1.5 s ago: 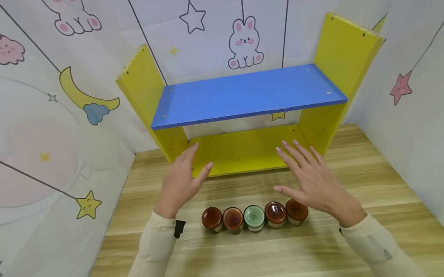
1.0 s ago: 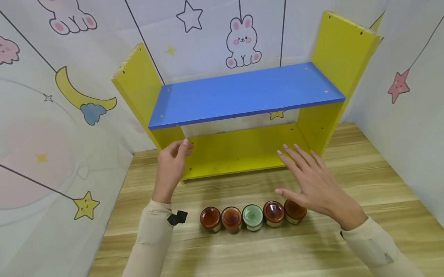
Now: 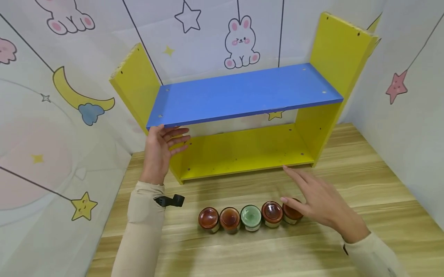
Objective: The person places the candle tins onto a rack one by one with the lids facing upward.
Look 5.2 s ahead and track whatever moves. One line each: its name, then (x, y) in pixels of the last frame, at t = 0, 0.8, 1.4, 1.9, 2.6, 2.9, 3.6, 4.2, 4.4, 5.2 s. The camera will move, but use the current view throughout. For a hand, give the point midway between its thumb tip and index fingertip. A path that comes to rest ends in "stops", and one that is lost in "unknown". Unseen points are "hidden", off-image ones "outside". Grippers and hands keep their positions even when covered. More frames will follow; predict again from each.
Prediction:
left hand: (170, 125) (160, 116) stops
right hand: (278, 182) (287, 188) (289, 191) (285, 196) (287, 205) (288, 206) (284, 205) (281, 209) (282, 210) (286, 209)

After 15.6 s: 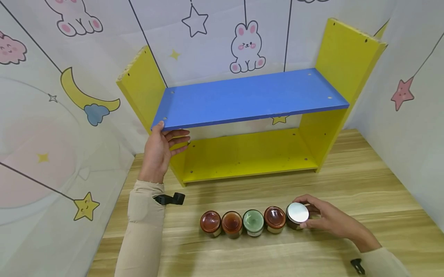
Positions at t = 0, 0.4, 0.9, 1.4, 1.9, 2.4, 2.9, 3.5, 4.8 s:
amber candle jar with silver lid: (297, 216) (298, 216) (298, 212) (298, 205) (299, 197) (299, 193) (299, 184) (300, 171) (300, 149)
right hand: (292, 213) (292, 212) (293, 207) (294, 199) (295, 190) (296, 184) (295, 178) (295, 164) (296, 141)

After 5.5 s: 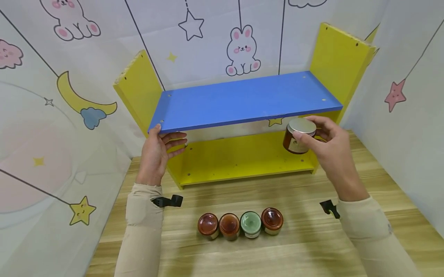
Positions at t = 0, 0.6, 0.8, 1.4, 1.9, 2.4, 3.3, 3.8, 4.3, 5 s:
amber candle jar with silver lid: (300, 135) (301, 126) (300, 123) (297, 113) (297, 106) (298, 102) (296, 94) (294, 87) (293, 80) (294, 79)
right hand: (295, 129) (296, 118) (296, 114) (293, 106) (291, 98) (290, 93) (289, 84) (287, 75) (287, 70) (288, 69)

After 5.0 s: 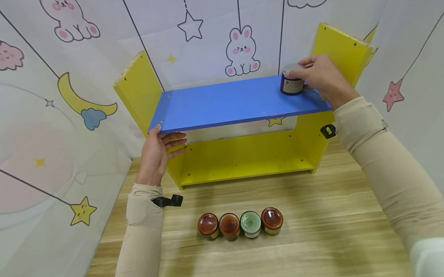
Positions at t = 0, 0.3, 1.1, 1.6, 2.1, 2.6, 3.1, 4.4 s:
right hand: (287, 69) (288, 69) (291, 68) (297, 69) (306, 83) (308, 107) (308, 132) (284, 177)

